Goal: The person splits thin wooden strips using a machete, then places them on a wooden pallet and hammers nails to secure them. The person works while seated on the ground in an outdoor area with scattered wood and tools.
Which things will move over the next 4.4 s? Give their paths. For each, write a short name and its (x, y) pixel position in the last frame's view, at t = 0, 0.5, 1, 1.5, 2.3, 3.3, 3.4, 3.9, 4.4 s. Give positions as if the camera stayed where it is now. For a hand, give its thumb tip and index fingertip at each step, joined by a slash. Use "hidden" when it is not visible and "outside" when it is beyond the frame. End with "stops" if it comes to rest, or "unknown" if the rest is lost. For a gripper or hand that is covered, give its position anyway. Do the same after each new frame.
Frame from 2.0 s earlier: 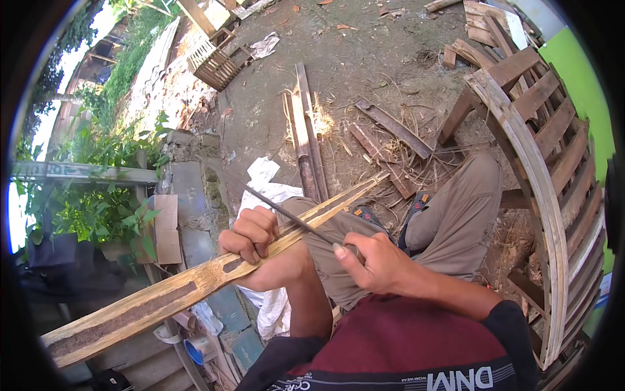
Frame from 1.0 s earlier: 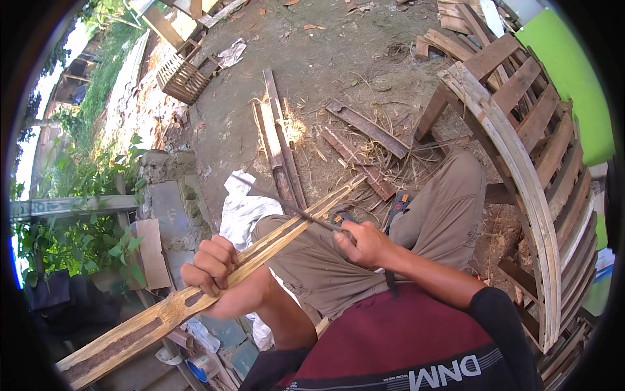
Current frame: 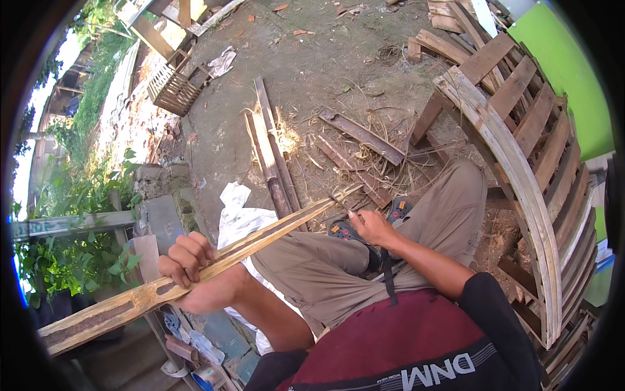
long split bamboo strip: (234, 254) (195, 179) (182, 132) (216, 23) outside (198, 50) (221, 71) (84, 233) (107, 221)
machete with wooden handle: (337, 201) (359, 179) (372, 171) outside hidden (326, 44) (308, 50) (253, 110) (227, 158)
left hand: (154, 286)/(185, 280) (180, 190)/(206, 171) (208, 161)/(245, 144) (233, 100)/(290, 102) (334, 77)/(343, 91) unknown
right hand: (353, 209)/(365, 225) (365, 200)/(380, 214) (372, 193)/(381, 200) (362, 66)/(377, 78) (358, 8)/outside (340, 122)/(335, 145) (370, 113)/(328, 166) (309, 174)/(309, 207) (286, 232)/(299, 235)

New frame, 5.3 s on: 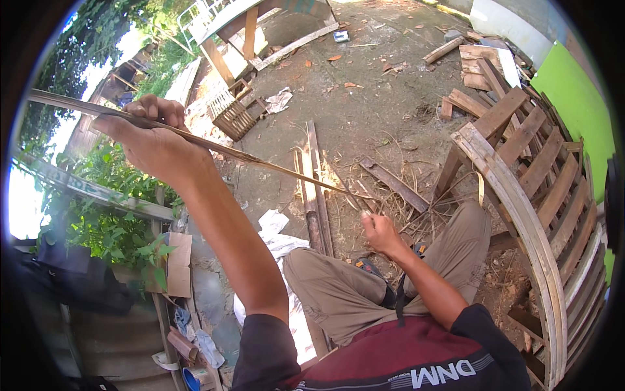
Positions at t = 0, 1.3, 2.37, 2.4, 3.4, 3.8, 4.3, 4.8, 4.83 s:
long split bamboo strip: (244, 156) (205, 240) (328, 124) (328, 122) (249, 146) (217, 169) (224, 223) (233, 234) (235, 234)
machete with wooden handle: (352, 195) (377, 142) (345, 98) (344, 97) (350, 191) (301, 178) (265, 214) (312, 221) (310, 222)
left hand: (93, 125)/(141, 114) (149, 316)/(157, 283) (337, 156)/(341, 148) (335, 156)/(339, 149) (229, 148)/(257, 130) (147, 160)/(178, 145) (154, 233)/(181, 208) (144, 252)/(163, 225) (143, 252)/(162, 225)
right hand: (363, 213)/(370, 229) (373, 135)/(361, 146) (325, 137)/(333, 131) (325, 139)/(332, 134) (358, 220)/(358, 231) (325, 218)/(327, 226) (305, 258)/(316, 269) (336, 255)/(344, 264) (333, 256)/(341, 265)

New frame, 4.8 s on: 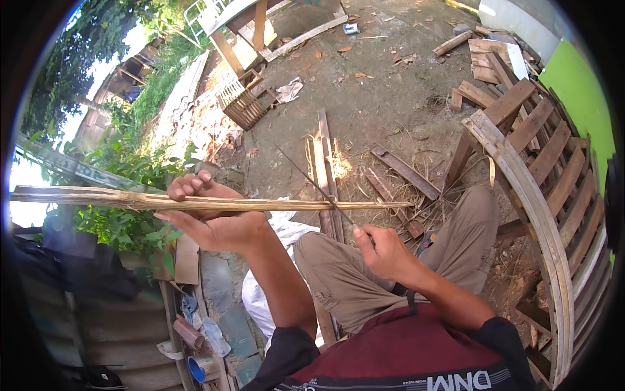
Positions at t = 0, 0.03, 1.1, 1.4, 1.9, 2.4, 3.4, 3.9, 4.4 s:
long split bamboo strip: (249, 204) (251, 204) (265, 189) (266, 198) (280, 187) (297, 189) (309, 174) (304, 159) (323, 214)
machete with wooden handle: (327, 197) (325, 198) (335, 198) (358, 202) (344, 203) (373, 207) (406, 204) (403, 202) (381, 206)
left hand: (155, 222)/(177, 195) (155, 222)/(176, 195) (153, 197)/(183, 172) (152, 208)/(181, 185) (178, 196)/(218, 177) (225, 201)/(262, 188) (225, 175)/(264, 165) (231, 155)/(272, 150) (245, 236)/(292, 222)
right hand: (351, 231)/(358, 241) (348, 232)/(356, 243) (356, 221)/(363, 233) (368, 223)/(373, 234) (371, 231)/(373, 239) (384, 222)/(385, 235) (410, 219)/(411, 232) (405, 219)/(406, 230) (391, 223)/(394, 234)

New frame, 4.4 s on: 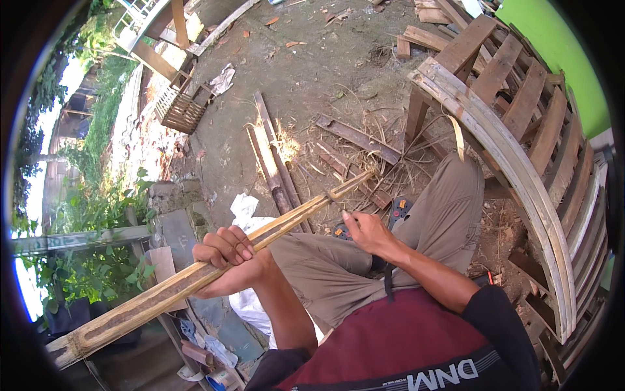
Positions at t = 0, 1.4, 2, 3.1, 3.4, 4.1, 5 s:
long split bamboo strip: (249, 244) (249, 247) (247, 236) (136, 212) (88, 198) (99, 186) (135, 162)
machete with wooden handle: (330, 196) (303, 214) (355, 182) (267, 207) (110, 177) (194, 142) (205, 123)
left hand: (179, 293)/(218, 264) (185, 289)/(217, 271) (172, 277)/(204, 262) (54, 233)/(55, 204) (29, 207)/(38, 181) unknown
right hand: (344, 214)/(352, 222) (331, 232)/(342, 240) (368, 200)/(377, 213) (280, 231)/(299, 220) (164, 229)/(188, 215) (228, 184)/(244, 181) (258, 186)/(279, 185)

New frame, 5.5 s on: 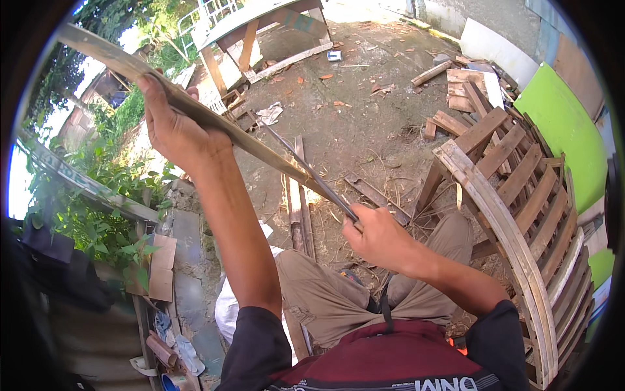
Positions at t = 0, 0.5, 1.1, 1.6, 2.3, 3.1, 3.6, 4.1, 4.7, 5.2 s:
long split bamboo strip: (259, 150) (242, 199) (228, 220) (232, 219) (238, 216) (221, 216) (234, 222) (250, 215) (252, 213) (262, 202)
machete with wooden handle: (317, 180) (236, 204) (315, 220) (281, 216) (287, 218) (202, 213) (322, 224) (259, 214) (355, 224) (385, 236)
left hand: (140, 86)/(157, 75) (97, 177)/(125, 153) (95, 207)/(113, 185) (95, 204)/(104, 185) (103, 199)/(105, 192) (117, 208)/(119, 194) (113, 215)/(114, 203) (109, 198)/(110, 190) (112, 188)/(113, 182) (118, 163)/(123, 163)
right hand: (347, 223)/(353, 223) (278, 252)/(289, 247) (333, 252)/(341, 250) (304, 263)/(313, 257) (313, 259)/(319, 253) (252, 259)/(261, 250) (334, 254)/(340, 251) (287, 256)/(296, 250) (361, 246)/(364, 237) (389, 249)/(391, 246)

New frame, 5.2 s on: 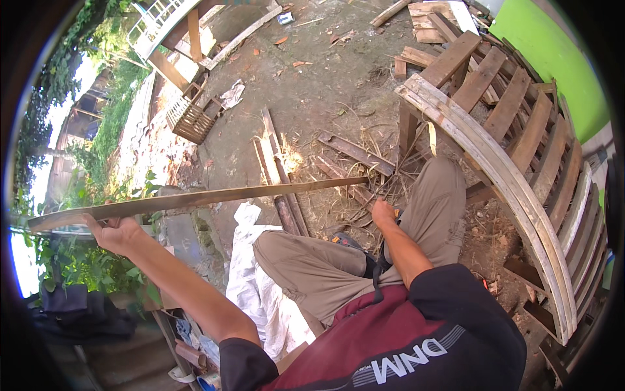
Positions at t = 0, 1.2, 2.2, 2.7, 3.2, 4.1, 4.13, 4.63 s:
long split bamboo strip: (225, 195) (201, 201) (202, 118) (248, 176) (249, 194) (265, 192) (261, 193) (170, 183)
machete with wooden handle: (372, 191) (358, 177) (243, 62) (295, 86) (313, 59) (312, 65) (314, 76) (354, 174)
left hand: (86, 214)/(92, 209) (218, 195)/(223, 191) (212, 80)/(211, 93) (253, 166)/(253, 170) (249, 191)/(259, 201) (259, 185)/(278, 205) (254, 181)/(273, 200) (128, 136)/(148, 139)
right hand: (378, 203)/(380, 200) (363, 200)/(370, 201) (294, 62)/(300, 58) (336, 97)/(340, 94) (353, 81)/(360, 78) (357, 90)/(367, 92) (352, 103)/(363, 105) (374, 185)/(381, 169)

